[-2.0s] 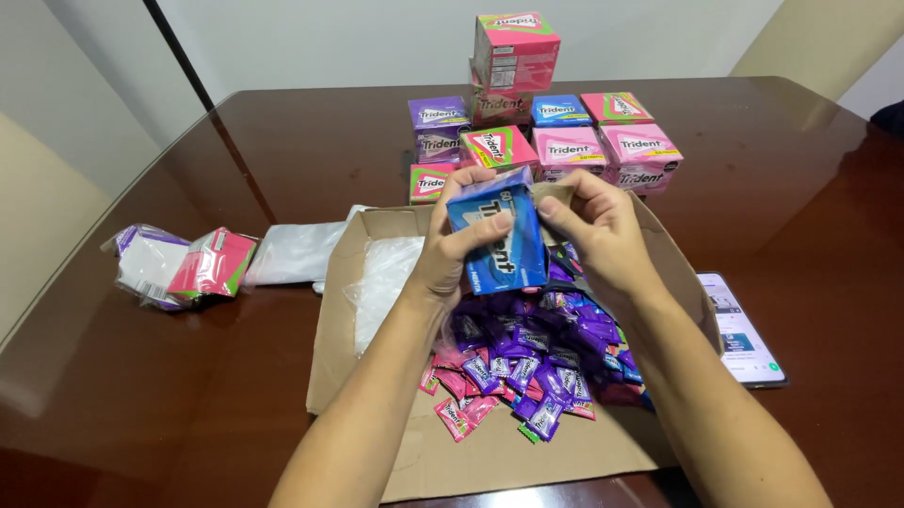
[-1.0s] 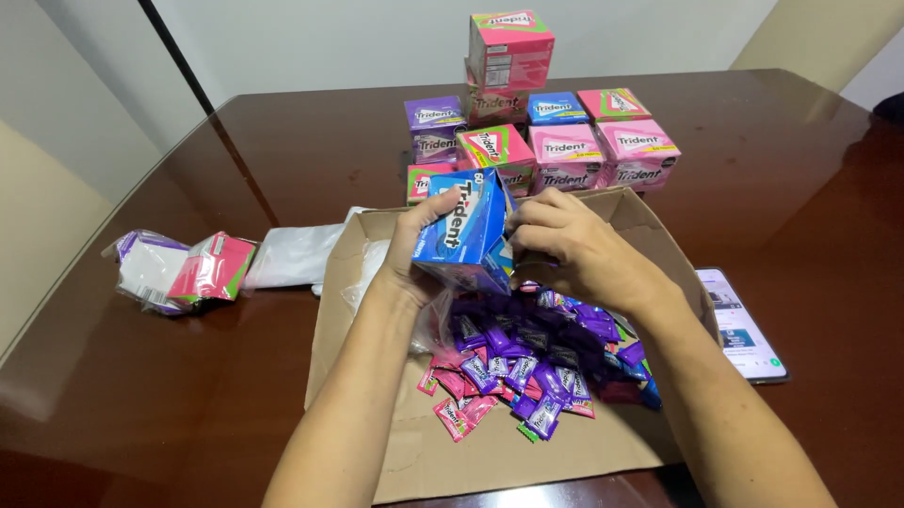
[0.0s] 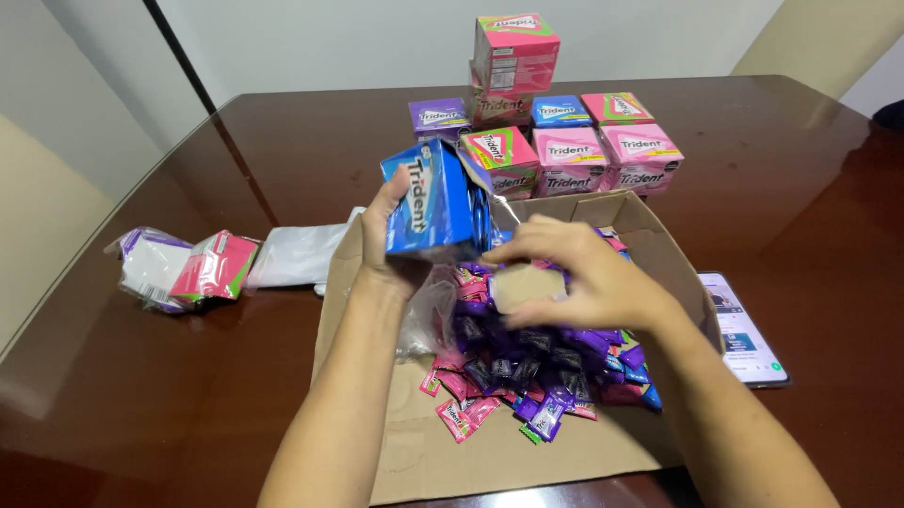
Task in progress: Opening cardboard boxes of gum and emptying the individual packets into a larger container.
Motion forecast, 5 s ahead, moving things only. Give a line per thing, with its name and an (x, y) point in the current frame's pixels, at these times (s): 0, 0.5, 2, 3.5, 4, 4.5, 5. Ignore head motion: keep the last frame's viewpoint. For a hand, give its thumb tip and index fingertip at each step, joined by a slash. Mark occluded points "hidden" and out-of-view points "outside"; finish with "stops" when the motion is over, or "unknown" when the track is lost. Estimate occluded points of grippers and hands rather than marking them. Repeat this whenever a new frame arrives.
blue Trident gum box: (438, 202) (488, 237) (577, 175) (503, 225) (495, 231) (516, 233) (541, 216)
left hand: (411, 167)/(435, 171) (477, 203)/(495, 204) (479, 175)/(463, 120) (487, 205)/(491, 158) (438, 216)/(484, 182) (494, 235)/(511, 158) (548, 234)/(521, 193)
right hand: (520, 302)/(505, 271) (546, 223)/(523, 203) (574, 200)/(619, 138) (539, 196)/(504, 222) (520, 241)/(505, 194) (512, 256)/(529, 195) (528, 228)/(555, 178)

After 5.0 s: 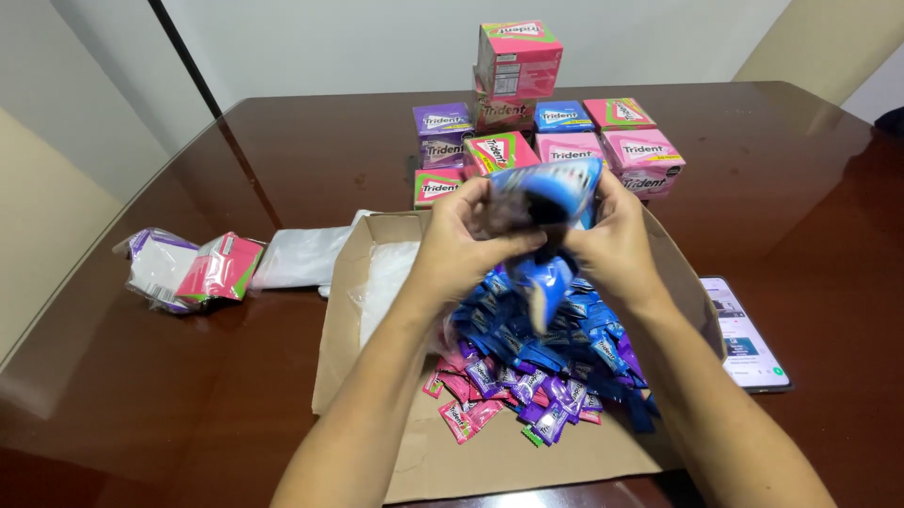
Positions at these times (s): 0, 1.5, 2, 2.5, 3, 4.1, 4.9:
blue Trident gum box: (542, 219) (529, 229) (529, 229) (496, 228) (521, 252) (534, 207) (554, 253)
left hand: (549, 237)/(523, 197) (542, 243)/(514, 178) (551, 251)/(528, 183) (502, 234)/(490, 173) (526, 244)/(517, 215) (525, 188)/(512, 197) (519, 194)/(524, 208)
right hand: (530, 231)/(556, 182) (546, 221)/(562, 186) (545, 224)/(570, 204) (499, 287)/(508, 185) (541, 265)/(518, 210) (535, 244)/(538, 235) (551, 273)/(566, 257)

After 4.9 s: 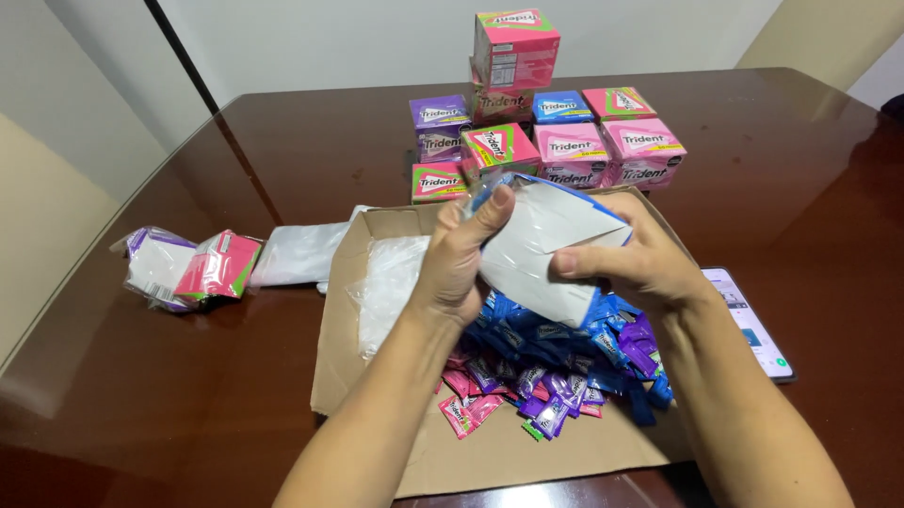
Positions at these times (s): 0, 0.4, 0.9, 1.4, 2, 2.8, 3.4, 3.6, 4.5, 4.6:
blue Trident gum box: (548, 247) (553, 247) (557, 247) (358, 254) (185, 323) (194, 308) stops
pile of small gum packets: (551, 364) (551, 364) (551, 364) (551, 364) (551, 364) (551, 364) (539, 329) (536, 323) (524, 320) (527, 323)
left hand: (514, 187)/(519, 201) (532, 207)/(518, 227) (519, 177)/(522, 210) (357, 272)/(330, 242) (227, 349)/(141, 317) (493, 270)/(497, 228) (557, 323)/(556, 277) (510, 285)/(519, 259) (501, 371)/(517, 266) (512, 358)/(516, 277)
right hand: (547, 266)/(562, 250) (554, 276)/(573, 271) (556, 264)/(571, 252) (387, 248)/(410, 207) (227, 342)/(244, 310) (527, 234)/(518, 227) (557, 266)/(565, 247) (576, 248)/(577, 231) (546, 347)/(532, 265) (538, 340)/(528, 268)

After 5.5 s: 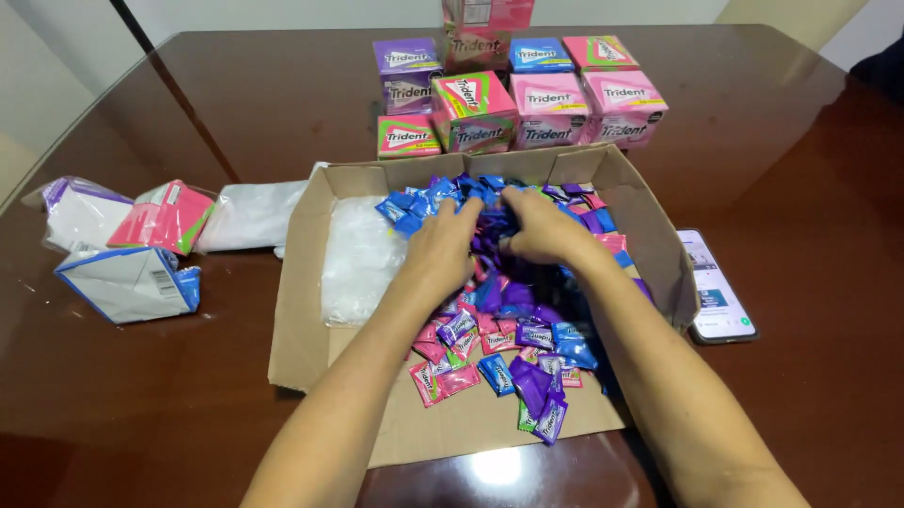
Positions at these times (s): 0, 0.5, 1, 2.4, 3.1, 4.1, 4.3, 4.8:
light pink Trident gum box: (548, 110) (548, 110) (548, 110) (548, 110) (542, 114) (488, 197) (492, 194) (483, 192)
black-handled scissors: (526, 208) (526, 208) (530, 227) (689, 98) (719, 86) (807, 179) (794, 176) (728, 173)
pile of small gum packets: (508, 296) (505, 299) (556, 328) stops
left hand: (468, 260)/(479, 209) (419, 297)/(427, 200) (366, 243)/(380, 219) (527, 145)/(511, 123) (542, 151)/(525, 70) (430, 163)/(483, 154) (442, 160)/(487, 167) (458, 176)/(486, 177)
right hand: (499, 250)/(498, 209) (555, 230)/(562, 205) (536, 253)/(549, 232) (656, 123)/(677, 99) (698, 90)/(701, 77) (676, 198)/(703, 155) (645, 190)/(672, 152) (640, 174)/(625, 153)

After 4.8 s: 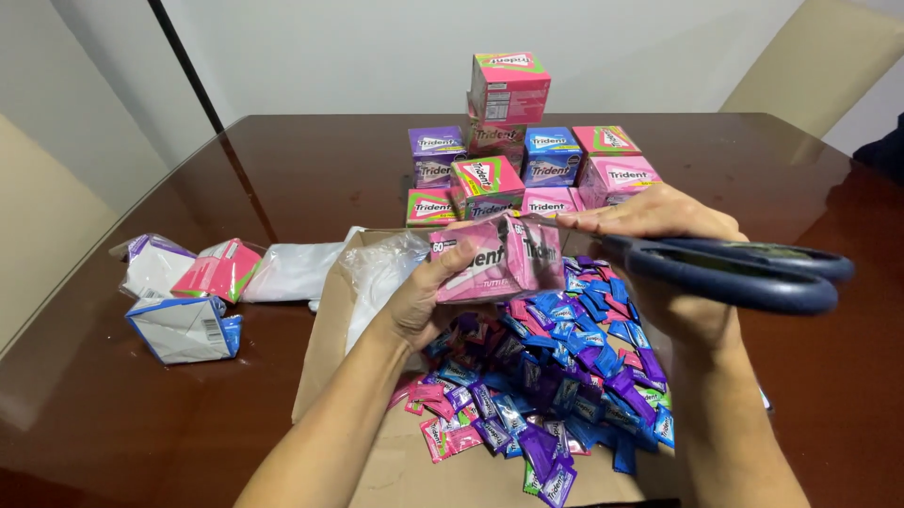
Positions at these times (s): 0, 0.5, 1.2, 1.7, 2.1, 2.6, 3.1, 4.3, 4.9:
light pink Trident gum box: (497, 258) (498, 259) (480, 250) (480, 255) (475, 242) (436, 227) (411, 217) (502, 310) (451, 288)
black-handled scissors: (664, 257) (635, 214) (646, 224) (662, 241) (652, 205) (602, 264) (412, 408) stops
left hand: (473, 245)/(499, 246) (466, 236)/(481, 231) (452, 225)/(453, 208) (466, 229)/(467, 220) (458, 223)/(459, 210) (417, 207)/(407, 190) (394, 196)/(381, 166) (504, 328)/(504, 240) (434, 256)/(463, 238)
right hand: (614, 253)/(603, 235) (578, 217)/(596, 225) (595, 239)/(608, 216) (606, 249)/(620, 226) (599, 229)/(605, 215) (577, 263)/(574, 245) (427, 357)/(418, 325) (548, 216)/(540, 211) (498, 285)/(470, 263)

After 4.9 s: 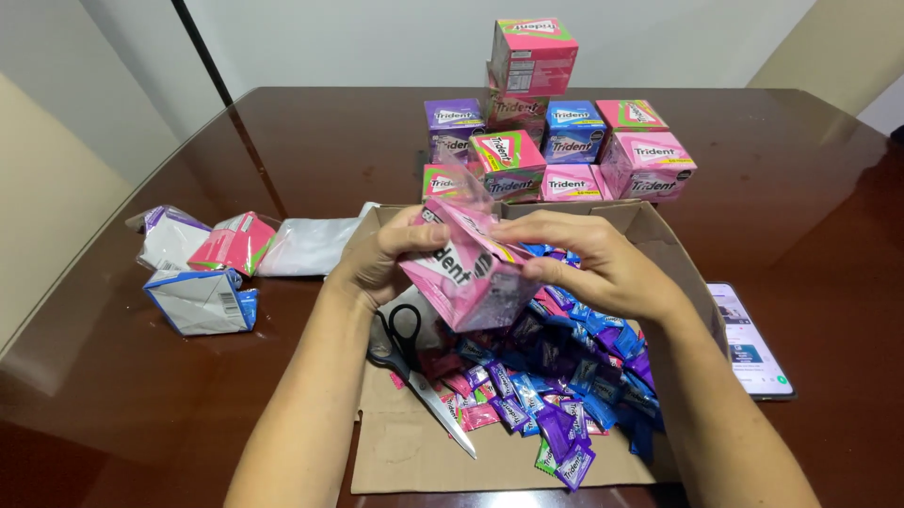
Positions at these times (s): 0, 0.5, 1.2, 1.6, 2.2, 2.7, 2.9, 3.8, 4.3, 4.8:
light pink Trident gum box: (470, 265) (511, 277) (518, 260) (545, 278) (534, 219) (571, 199) (563, 200) (550, 194) (497, 218) (524, 230)
left hand: (453, 232)/(482, 214) (486, 276)/(507, 215) (503, 259)/(548, 228) (545, 284)/(587, 265) (537, 254)/(496, 164) (532, 250)/(488, 156) (534, 247)/(488, 154) (560, 251)/(479, 142) (468, 231)/(458, 159) (495, 212)/(488, 168)
right hand: (520, 262)/(490, 239) (577, 180)/(555, 197) (591, 252)/(552, 201) (546, 274)/(520, 213) (541, 253)/(568, 194) (567, 228)/(604, 176) (566, 228)/(606, 173) (597, 171)/(516, 198) (544, 224)/(535, 154) (514, 235)/(547, 143)

